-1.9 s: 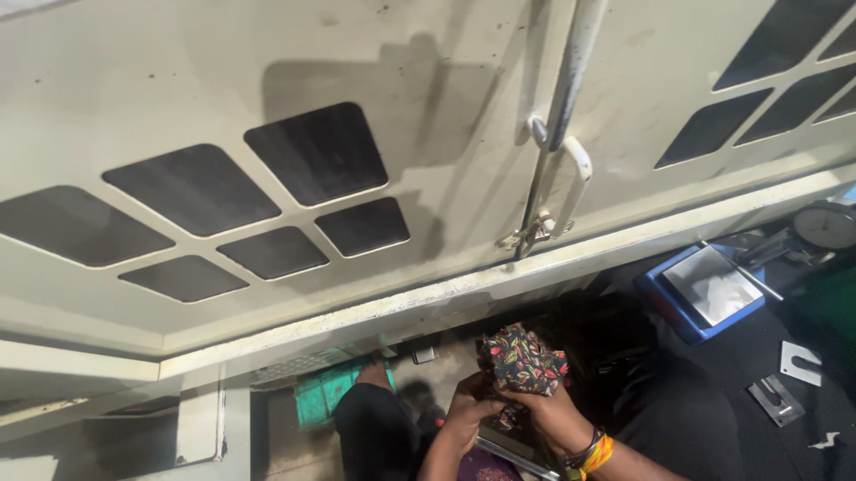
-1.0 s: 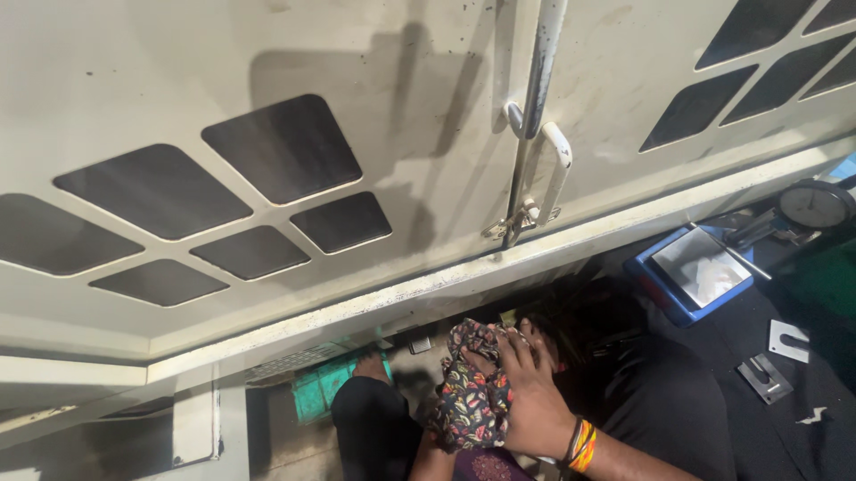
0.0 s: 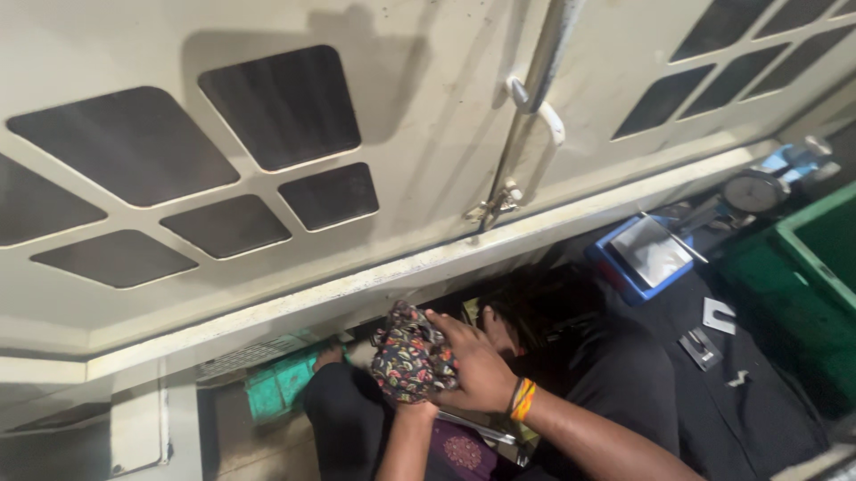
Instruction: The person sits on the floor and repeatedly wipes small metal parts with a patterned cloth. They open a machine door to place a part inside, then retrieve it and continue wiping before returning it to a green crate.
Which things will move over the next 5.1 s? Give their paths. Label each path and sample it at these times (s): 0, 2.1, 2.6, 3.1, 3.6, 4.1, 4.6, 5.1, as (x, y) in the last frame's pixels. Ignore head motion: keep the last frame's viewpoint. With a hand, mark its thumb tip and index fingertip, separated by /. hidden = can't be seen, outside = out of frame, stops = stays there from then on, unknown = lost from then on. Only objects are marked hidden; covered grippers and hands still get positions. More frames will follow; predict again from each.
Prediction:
floral patterned cloth: (412, 355) (437, 343) (454, 341) (401, 346) (489, 138) (530, 152) (434, 154) (181, 231)
cream sliding machine door with windows: (207, 120) (207, 120) (207, 120) (207, 120) (202, 114) (196, 127) (126, 127) outside
small steel rod: hidden hidden hidden hidden (446, 389) (456, 368) (448, 339) (466, 357)
left hand: (402, 335)/(415, 310) (412, 331)/(428, 308) (422, 328)/(442, 303) (398, 326)/(411, 308) (482, 178)/(519, 160) (597, 165)/(567, 135) (425, 185)/(474, 164) (196, 221)/(171, 190)

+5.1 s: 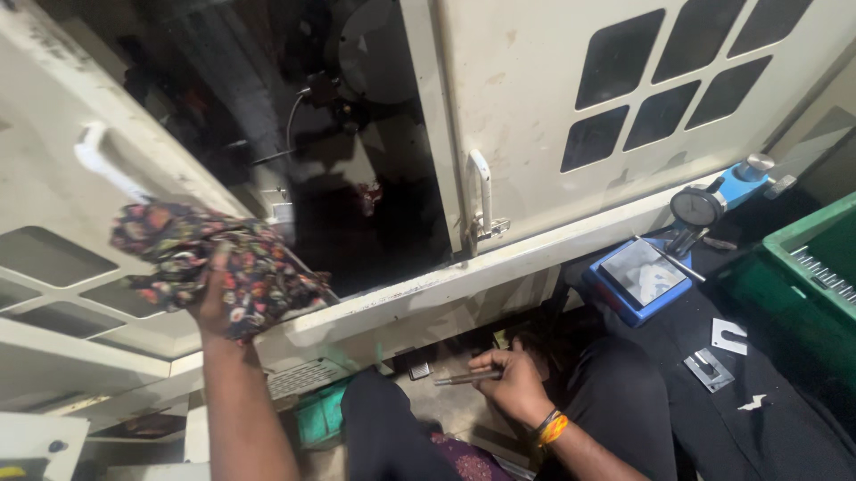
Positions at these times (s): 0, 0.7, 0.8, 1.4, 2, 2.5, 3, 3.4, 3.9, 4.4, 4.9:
floral patterned cloth: (221, 267) (132, 335) (141, 355) (196, 380) (222, 371) (216, 375) (177, 355) (156, 323) (229, 262) (347, 229) (471, 224)
cream sliding machine door with windows: (40, 200) outside outside outside outside outside outside outside (64, 296) (119, 262) (225, 211)
small steel rod: (468, 378) (417, 328) (379, 277) (288, 205) (292, 149) (255, 157) hidden hidden hidden hidden hidden
small steel rod: hidden hidden hidden (257, 148) (270, 146) (308, 178) (349, 212) (322, 387) outside outside (490, 312)
left hand: (231, 259)/(215, 238) (154, 312)/(133, 304) (174, 318)/(147, 313) (201, 359)/(179, 356) (195, 359)/(176, 355) (192, 357)/(175, 351) (182, 326)/(166, 316) (178, 296)/(162, 283) (255, 258)/(169, 260) (368, 237)/(302, 194) (504, 220)/(479, 181)
right hand: (477, 384)/(475, 370) (432, 297)/(424, 294) (405, 245)/(391, 246) (270, 129)/(270, 145) (315, 116)/(290, 130) (255, 135)/(250, 139) (364, 170)/(354, 170) (313, 362)/(307, 356) outside outside (493, 328)/(501, 316)

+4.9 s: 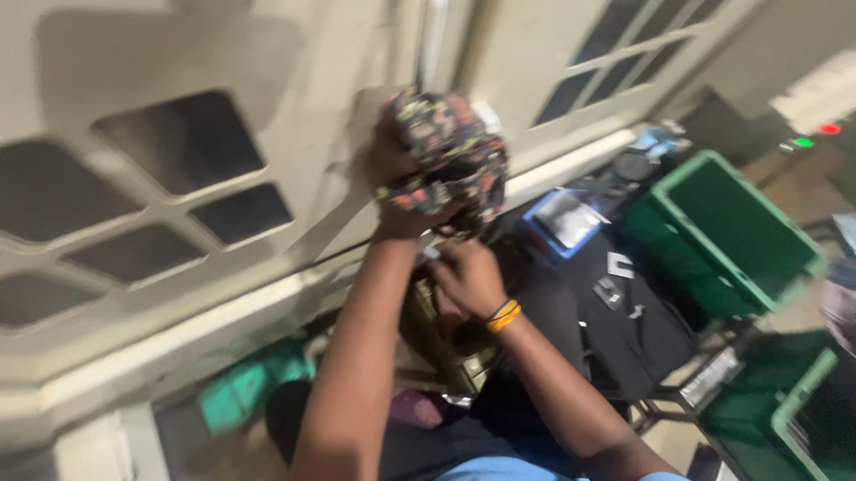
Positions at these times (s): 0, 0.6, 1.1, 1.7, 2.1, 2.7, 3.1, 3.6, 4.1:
floral patterned cloth: (444, 158) (502, 138) (510, 125) (507, 129) (505, 128) (506, 128) (500, 133) (517, 142) (578, 353)
cream sliding machine door with windows: (147, 120) (308, 97) stops
small steel rod: (433, 254) (577, 220) (572, 229) (577, 216) (576, 208) (578, 202) (581, 203) (635, 239) (622, 284)
left hand: (481, 152)/(454, 109) (469, 122)/(440, 104) (456, 107)/(445, 100) (473, 122)/(431, 90) (466, 117)/(427, 90) (474, 124)/(429, 92) (462, 117)/(427, 95) (489, 174)/(451, 141) (560, 383)/(551, 349)
right hand: (438, 269)/(444, 256) (574, 217)/(580, 212) (564, 230)/(572, 223) (562, 222)/(571, 220) (563, 214)/(571, 210) (565, 212)/(571, 208) (565, 214)/(571, 211) (615, 248)/(616, 247) (607, 296)/(623, 291)

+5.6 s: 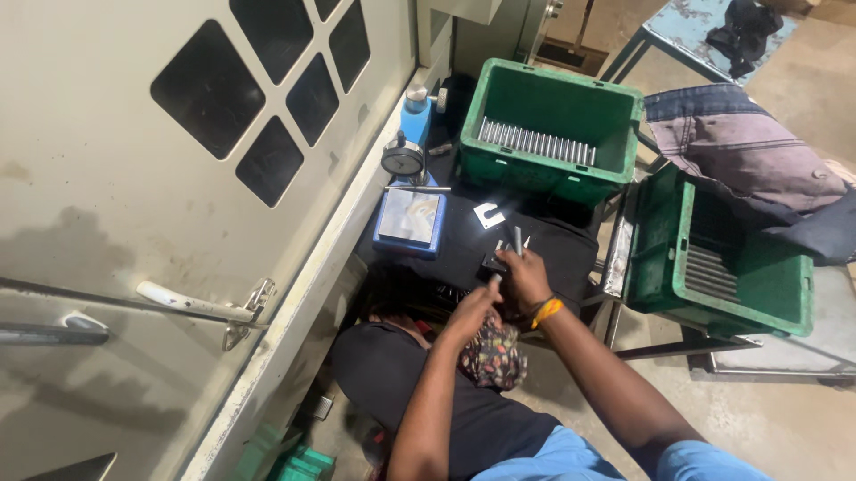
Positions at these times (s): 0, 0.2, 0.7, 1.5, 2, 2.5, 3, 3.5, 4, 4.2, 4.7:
small steel rod: (519, 243) (511, 265) (485, 281) (461, 300) (465, 292) (497, 269) (513, 220) (485, 201) (515, 222) (512, 250) (478, 260)
dark grey slotted gauge plate: (496, 259) (484, 269) (461, 277) (460, 285) (463, 281) (464, 278) (474, 250) (472, 240) stops
bright silver slotted gauge plate: (488, 215) (488, 215) (488, 215) (488, 215) (488, 215) (488, 215) (488, 215) (485, 208) (500, 254) (507, 276) (455, 275)
left hand: (491, 285)/(500, 299) (480, 278)/(487, 290) (444, 278)/(460, 279) (453, 279)/(468, 287) (455, 280)/(471, 286) (446, 278)/(462, 287) (468, 262)/(468, 262) (484, 261)/(483, 266) (487, 260)/(478, 268) (484, 264)/(480, 276) (442, 273)/(465, 278)
right hand: (501, 253)/(500, 259) (493, 271)/(491, 276) (483, 296)/(486, 295) (483, 304)/(481, 295) (482, 296)/(481, 293) (486, 285)/(497, 289) (503, 233)/(517, 233) (489, 220)/(490, 196) (513, 243)/(532, 235) (506, 267)/(519, 269) (488, 268)/(493, 276)

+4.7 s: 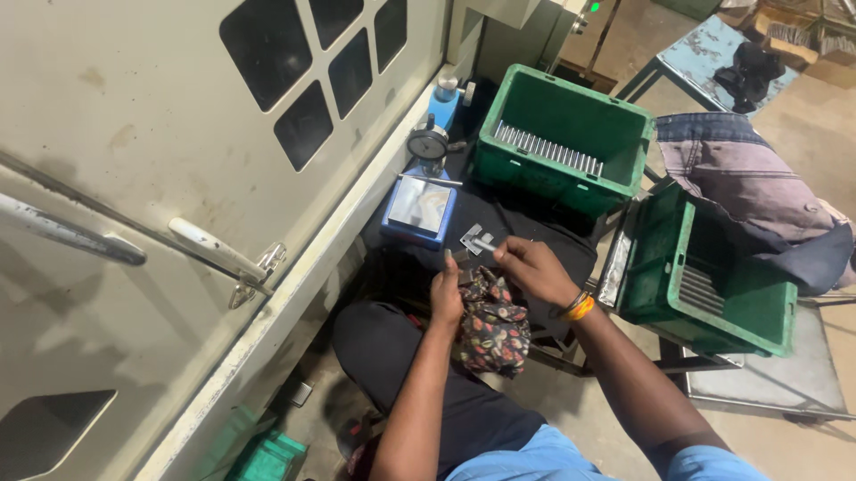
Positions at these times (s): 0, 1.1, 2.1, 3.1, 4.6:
floral patterned cloth: (491, 323) (491, 323) (491, 323) (491, 323) (442, 292)
small steel rod: (487, 247) (498, 273) (520, 224) (501, 128) hidden
bright silver slotted gauge plate: (461, 263) (477, 269) (494, 249) (502, 242) (492, 260)
left hand: (448, 261)/(469, 270) (461, 255)/(480, 268) (497, 266)/(494, 277) (508, 250)/(500, 275) (408, 290)/(410, 285)
right hand: (496, 254)/(500, 265) (485, 286)/(496, 289) (518, 229)/(523, 240) (516, 126)/(504, 114) (456, 316)/(441, 300)

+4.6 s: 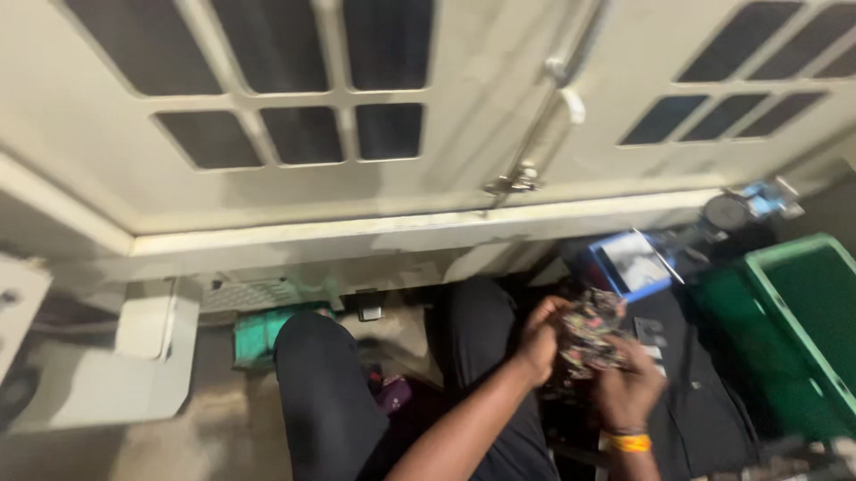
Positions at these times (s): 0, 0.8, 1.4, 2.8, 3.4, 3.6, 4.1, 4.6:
floral patterned cloth: (586, 337) (391, 331) (463, 326) (430, 369) (471, 342) (456, 384) (474, 403) (435, 360)
left hand: (565, 310)/(569, 309) (332, 347)/(370, 319) (416, 315)/(439, 308) (394, 339)/(423, 329) (421, 347)/(439, 341) (436, 349)/(451, 343) (468, 386)/(472, 371) (423, 326)/(425, 317)
right hand: (606, 354)/(605, 330) (414, 345)/(382, 310) (451, 349)/(442, 331) (421, 347)/(419, 304) (423, 344)/(415, 305) (427, 337)/(426, 308) (444, 316)/(462, 313) (444, 306)/(429, 290)

